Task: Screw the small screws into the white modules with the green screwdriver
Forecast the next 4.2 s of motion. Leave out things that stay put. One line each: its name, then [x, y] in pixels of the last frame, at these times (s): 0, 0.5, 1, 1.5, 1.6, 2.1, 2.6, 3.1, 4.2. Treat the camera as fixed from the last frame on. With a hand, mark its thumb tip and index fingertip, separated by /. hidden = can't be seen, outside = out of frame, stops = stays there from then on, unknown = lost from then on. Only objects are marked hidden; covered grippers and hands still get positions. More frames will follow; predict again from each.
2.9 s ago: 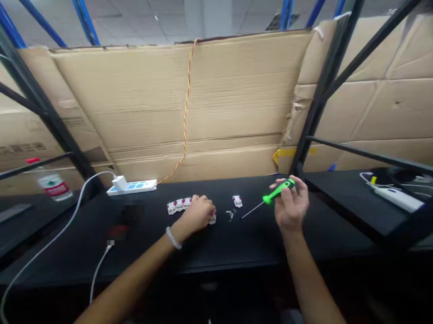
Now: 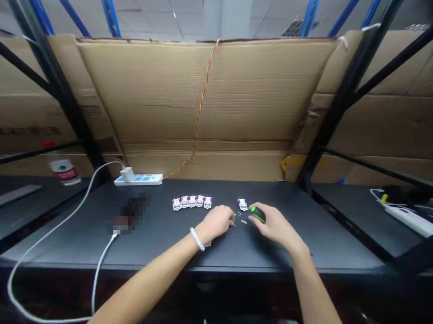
green and black screwdriver: [262, 218] [255, 225] [252, 225] [223, 243] [221, 243] [222, 244] [225, 243] [233, 244] [228, 246]
white and purple module: [208, 244] [208, 244] [208, 237] [207, 237] [207, 237] [207, 235] stops
small white clamp piece: [244, 221] hidden hidden hidden hidden hidden hidden hidden [203, 240]
left hand: [231, 222]/[233, 226] [223, 217]/[228, 220] [205, 231]/[208, 237] [201, 236]/[202, 242] [203, 238]/[203, 244] [204, 242]/[205, 247] [203, 243]/[204, 248] [205, 246]/[209, 255] [205, 247]/[209, 253]
right hand: [251, 216]/[249, 213] [245, 223]/[245, 224] [243, 224]/[242, 226] [213, 245]/[211, 245] [213, 246]/[209, 246] [212, 247]/[207, 245] [218, 246]/[211, 244] [221, 246]/[217, 243] [221, 249]/[214, 247]

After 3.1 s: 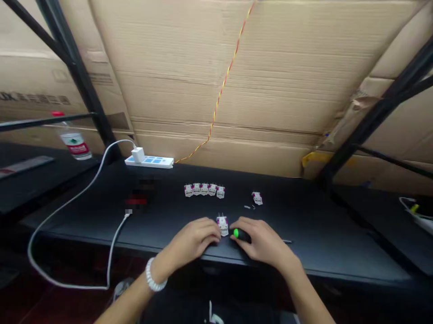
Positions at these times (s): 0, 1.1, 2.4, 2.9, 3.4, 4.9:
green and black screwdriver: [247, 237] [241, 239] [244, 237] [245, 236] [245, 236] [288, 213]
left hand: [219, 237]/[222, 246] [219, 237]/[222, 244] [219, 228]/[226, 232] [221, 226]/[229, 233] [220, 226]/[230, 233] [222, 235]/[228, 224]
right hand: [234, 238]/[230, 234] [233, 240]/[225, 237] [234, 237]/[227, 234] [236, 236]/[229, 233] [236, 236]/[230, 234] [300, 207]/[286, 198]

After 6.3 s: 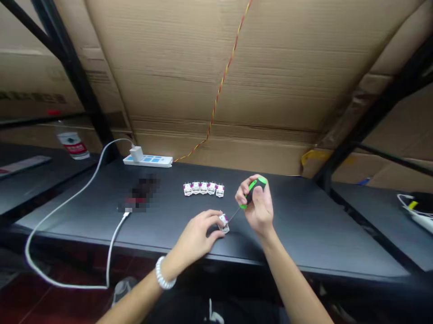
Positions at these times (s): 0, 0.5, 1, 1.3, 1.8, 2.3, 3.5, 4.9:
green and black screwdriver: [248, 199] [248, 199] [248, 199] [248, 200] [241, 204] [235, 203] [241, 198] [244, 203]
left hand: [223, 232]/[226, 231] [224, 230]/[226, 231] [224, 230]/[226, 232] [223, 230]/[225, 232] [224, 230]/[226, 232] [223, 233]/[225, 232] [221, 231]/[225, 219] [221, 232]/[225, 223]
right hand: [256, 186]/[250, 182] [258, 187]/[252, 182] [256, 188]/[250, 184] [254, 189]/[252, 177] [250, 195]/[247, 181] [239, 199]/[236, 182] [252, 191]/[247, 172] [250, 203]/[251, 181]

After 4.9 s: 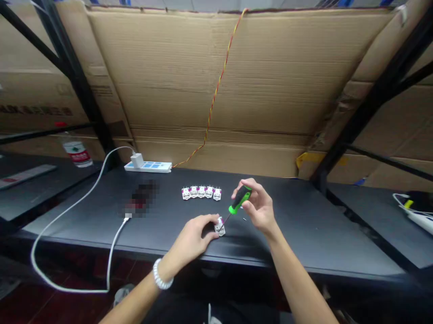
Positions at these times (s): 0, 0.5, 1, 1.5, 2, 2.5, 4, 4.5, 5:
left hand: [218, 234]/[222, 226] [219, 234]/[222, 226] [219, 233]/[222, 227] [219, 234]/[222, 226] [219, 234]/[222, 228] [219, 233]/[222, 228] [219, 233]/[222, 230] [217, 233]/[223, 232] [217, 235]/[224, 235]
right hand: [243, 204]/[242, 183] [244, 199]/[236, 183] [246, 197]/[234, 183] [243, 198]/[236, 179] [243, 198]/[235, 180] [241, 198]/[237, 184] [230, 204]/[236, 189] [233, 192]/[235, 190] [237, 194]/[242, 187]

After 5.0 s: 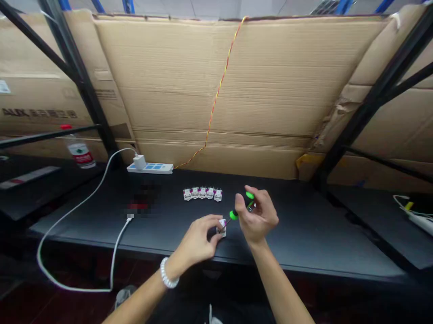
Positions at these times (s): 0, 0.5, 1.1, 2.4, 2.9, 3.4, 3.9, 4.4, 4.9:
green and black screwdriver: [238, 210] [271, 209] [268, 210] [268, 213] [280, 212] [304, 209] [306, 210] [305, 209] [300, 210]
right hand: [238, 194]/[243, 188] [281, 192]/[290, 191] [277, 193]/[285, 191] [278, 196]/[285, 194] [295, 194]/[300, 193] [324, 195]/[328, 195] [326, 195]/[329, 195] [323, 193]/[326, 193] [318, 192]/[321, 192]

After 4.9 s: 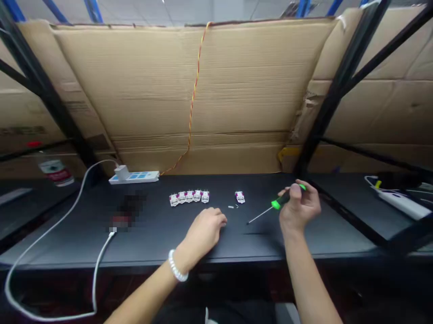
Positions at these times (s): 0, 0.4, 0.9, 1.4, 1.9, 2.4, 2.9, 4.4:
green and black screwdriver: [280, 202] [280, 202] [279, 202] [279, 203] [279, 203] [279, 203] [278, 203] [231, 203]
left hand: [221, 221]/[226, 226] [220, 222]/[227, 228] [225, 231]/[230, 229] [227, 231]/[234, 229] [212, 224]/[218, 232] [214, 233]/[218, 236] [214, 235]/[219, 237] [213, 240]/[214, 222]
right hand: [293, 183]/[297, 182] [291, 183]/[294, 182] [289, 183]/[293, 182] [290, 183]/[294, 182] [289, 183]/[293, 182] [289, 183]/[293, 182] [289, 183]/[293, 182] [241, 191]/[237, 183]

